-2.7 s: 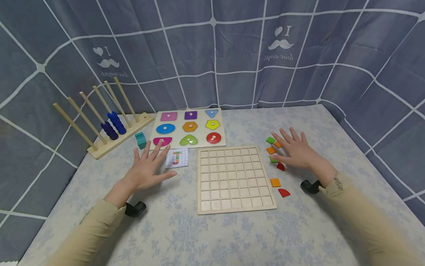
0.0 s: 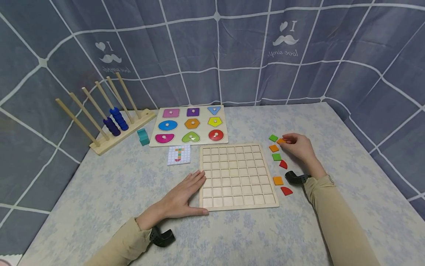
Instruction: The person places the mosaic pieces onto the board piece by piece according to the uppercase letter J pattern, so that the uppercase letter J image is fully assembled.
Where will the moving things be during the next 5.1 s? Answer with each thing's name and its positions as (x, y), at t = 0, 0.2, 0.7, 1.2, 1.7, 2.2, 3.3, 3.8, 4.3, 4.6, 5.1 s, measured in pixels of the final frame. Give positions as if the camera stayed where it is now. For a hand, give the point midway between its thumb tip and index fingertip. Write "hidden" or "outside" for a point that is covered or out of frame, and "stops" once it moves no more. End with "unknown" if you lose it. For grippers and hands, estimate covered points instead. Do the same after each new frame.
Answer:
orange square tile: (282, 141) (279, 140) (244, 139) (224, 153) (224, 157) stops
right hand: (280, 140) (277, 139) (243, 138) (221, 153) (220, 156) (234, 138) (268, 129) (272, 131) (274, 133) stops

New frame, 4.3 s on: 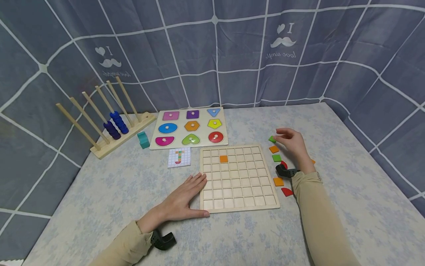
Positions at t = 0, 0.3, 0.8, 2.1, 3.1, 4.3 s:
green square tile: (272, 139) (272, 139) (272, 138) (276, 138) (234, 154) (232, 158)
right hand: (274, 134) (275, 134) (275, 136) (274, 139) (234, 151) (262, 129)

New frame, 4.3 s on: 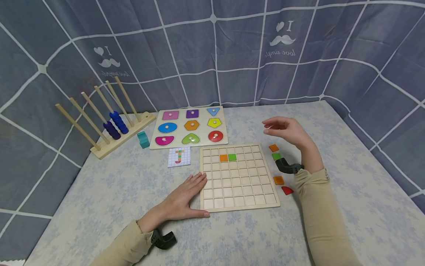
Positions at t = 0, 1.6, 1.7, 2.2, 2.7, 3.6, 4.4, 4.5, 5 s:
orange square tile: (274, 148) (274, 148) (274, 148) (273, 147) (273, 148) (275, 145) (249, 147) (246, 150) (240, 156)
right hand: (262, 127) (272, 142) (272, 143) (273, 145) (272, 147) (274, 144) (249, 144) (246, 147) (240, 153)

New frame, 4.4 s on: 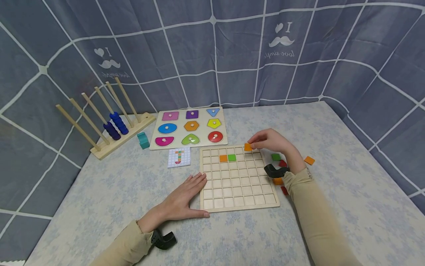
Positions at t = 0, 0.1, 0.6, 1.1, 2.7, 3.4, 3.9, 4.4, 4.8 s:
orange square tile: (248, 147) (246, 150) (240, 157) stops
right hand: (248, 144) (245, 147) (239, 153) (259, 138) (300, 146) (305, 151) (305, 154) (308, 157) (304, 158)

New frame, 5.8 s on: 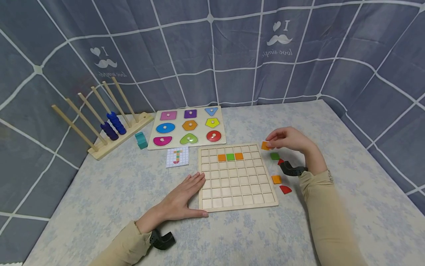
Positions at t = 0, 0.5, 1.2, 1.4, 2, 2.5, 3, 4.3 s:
orange square tile: (266, 146) (236, 159) (231, 164) stops
green square tile: (275, 156) (275, 156) (275, 156) (275, 156) (275, 156) (275, 156) (274, 156) (256, 153)
right hand: (265, 144) (235, 156) (238, 152) (250, 143) (276, 137) (277, 144) (271, 152) (253, 150)

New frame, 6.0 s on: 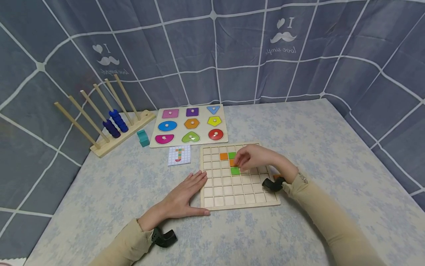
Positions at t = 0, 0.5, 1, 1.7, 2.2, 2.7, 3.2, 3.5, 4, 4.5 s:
orange square tile: (276, 177) (276, 177) (276, 177) (276, 177) (276, 177) (278, 178) (278, 178) (280, 176) (274, 176) (249, 178)
right hand: (236, 168) (260, 156) (275, 157) (275, 169) (276, 173) (276, 177) (276, 179) (277, 179) (274, 176) (246, 176)

